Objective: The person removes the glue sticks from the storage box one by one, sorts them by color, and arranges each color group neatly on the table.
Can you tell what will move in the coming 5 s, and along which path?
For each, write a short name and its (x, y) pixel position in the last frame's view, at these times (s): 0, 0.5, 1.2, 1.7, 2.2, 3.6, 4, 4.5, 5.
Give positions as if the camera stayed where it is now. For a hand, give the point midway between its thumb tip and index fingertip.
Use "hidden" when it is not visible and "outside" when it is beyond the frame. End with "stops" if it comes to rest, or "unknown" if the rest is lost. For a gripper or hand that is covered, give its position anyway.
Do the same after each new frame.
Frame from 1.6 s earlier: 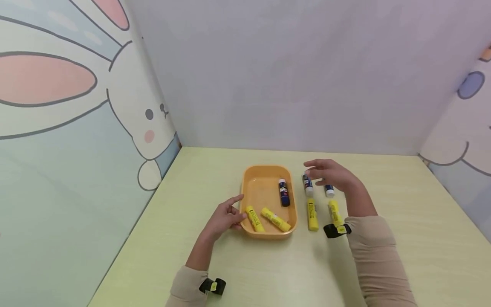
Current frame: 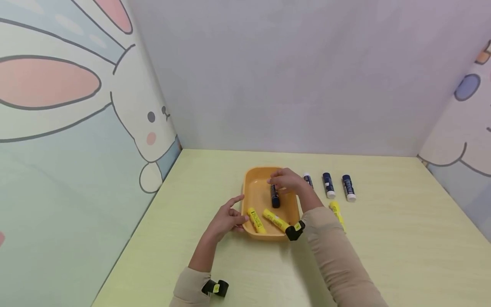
blue glue stick with white end: (275, 194) (275, 195) (271, 192) (270, 191) (276, 191) (326, 197) (336, 198) (361, 196) (367, 188)
right hand: (269, 180) (273, 190) (268, 187) (267, 184) (273, 183) (328, 187) (339, 189) (364, 187) (372, 180)

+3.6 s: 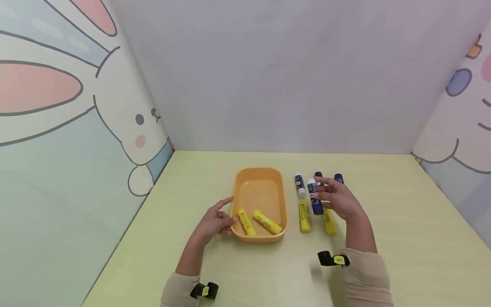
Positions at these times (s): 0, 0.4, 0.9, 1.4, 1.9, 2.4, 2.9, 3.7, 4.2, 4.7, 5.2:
blue glue stick with white end: (315, 197) (326, 198) (351, 196) (358, 187) (359, 188) (358, 188) (359, 188) (361, 189) stops
right hand: (317, 188) (328, 189) (354, 186) (363, 179) (365, 182) (363, 182) (364, 183) (367, 184) (370, 187) (371, 185) (372, 182)

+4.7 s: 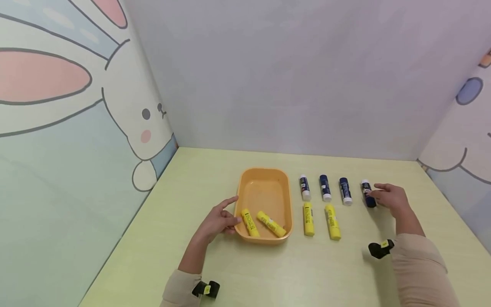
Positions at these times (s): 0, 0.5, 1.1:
right hand: (377, 190) (378, 187) (357, 180)

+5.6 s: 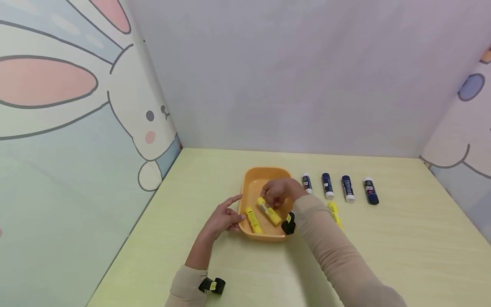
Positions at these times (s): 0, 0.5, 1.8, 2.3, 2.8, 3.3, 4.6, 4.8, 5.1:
yellow glue stick: (269, 211) (267, 203) (307, 196) (329, 200) (349, 207) (358, 216) stops
right hand: (266, 206) (262, 197) (307, 186) (333, 190) (354, 201) (364, 212) (365, 208) (363, 201) (348, 190)

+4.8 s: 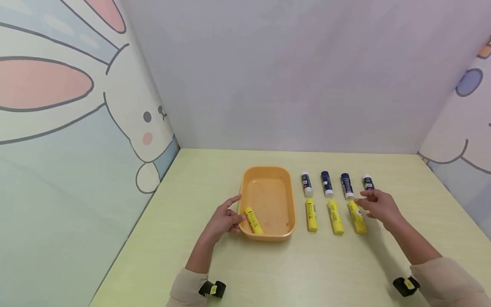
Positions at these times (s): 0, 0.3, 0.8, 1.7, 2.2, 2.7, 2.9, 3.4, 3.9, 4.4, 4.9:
right hand: (362, 199) (347, 188) (314, 184) (283, 190) (270, 192) (258, 200) (256, 201) (252, 198) (252, 208) (251, 210) (249, 213)

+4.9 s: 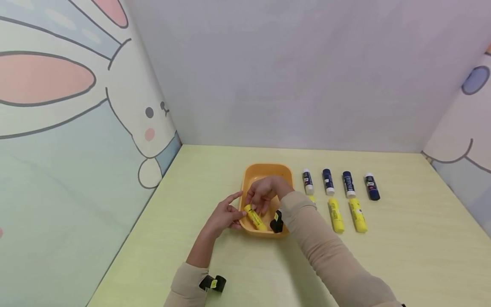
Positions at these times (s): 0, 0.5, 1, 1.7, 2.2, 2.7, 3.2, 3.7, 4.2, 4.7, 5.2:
yellow glue stick: (255, 218) (256, 218) (257, 207) (268, 197) (278, 196) (293, 194) (305, 198) (320, 202) (340, 206) (356, 211) (370, 217)
right hand: (250, 210) (250, 212) (250, 200) (260, 188) (272, 186) (290, 184) (302, 186) (320, 191) (341, 194) (357, 198) (372, 206)

